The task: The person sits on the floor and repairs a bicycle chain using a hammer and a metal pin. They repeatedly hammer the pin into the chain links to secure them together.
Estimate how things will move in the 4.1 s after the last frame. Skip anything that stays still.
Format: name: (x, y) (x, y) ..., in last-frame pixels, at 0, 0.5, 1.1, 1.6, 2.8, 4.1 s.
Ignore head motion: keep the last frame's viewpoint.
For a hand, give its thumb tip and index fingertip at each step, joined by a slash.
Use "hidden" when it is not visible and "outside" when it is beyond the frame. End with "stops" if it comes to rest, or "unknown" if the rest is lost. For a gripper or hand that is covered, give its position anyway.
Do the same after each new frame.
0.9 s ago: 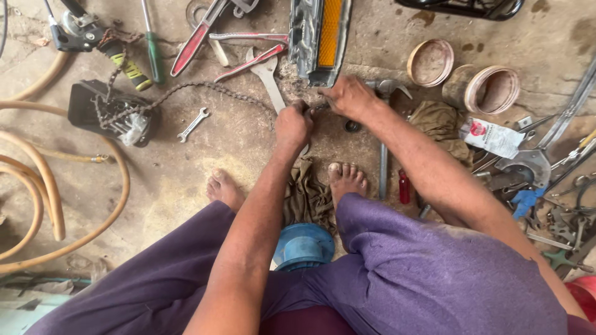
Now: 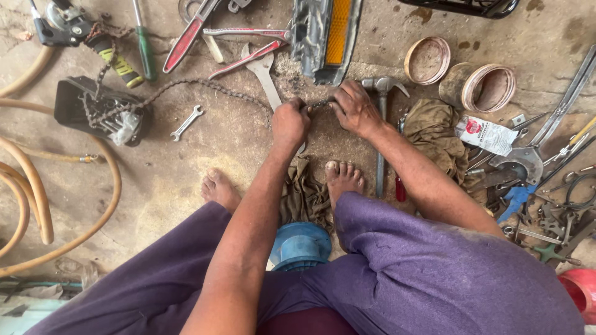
steel claw hammer: (382, 121) (382, 121) (382, 121) (385, 116) (351, 133) (392, 125)
large flat silver spanner: (276, 100) (276, 100) (276, 100) (276, 100) (276, 100) (287, 111)
left hand: (308, 106)/(306, 107) (309, 107)/(305, 107) (310, 107)/(305, 108) (309, 105)/(306, 104) (309, 104)/(308, 103) (286, 91)/(278, 97)
right hand: (327, 99)/(323, 84) (324, 102)/(321, 89) (343, 99)/(347, 88) (375, 130)/(377, 124) (353, 140)/(351, 116) (422, 115)/(424, 110)

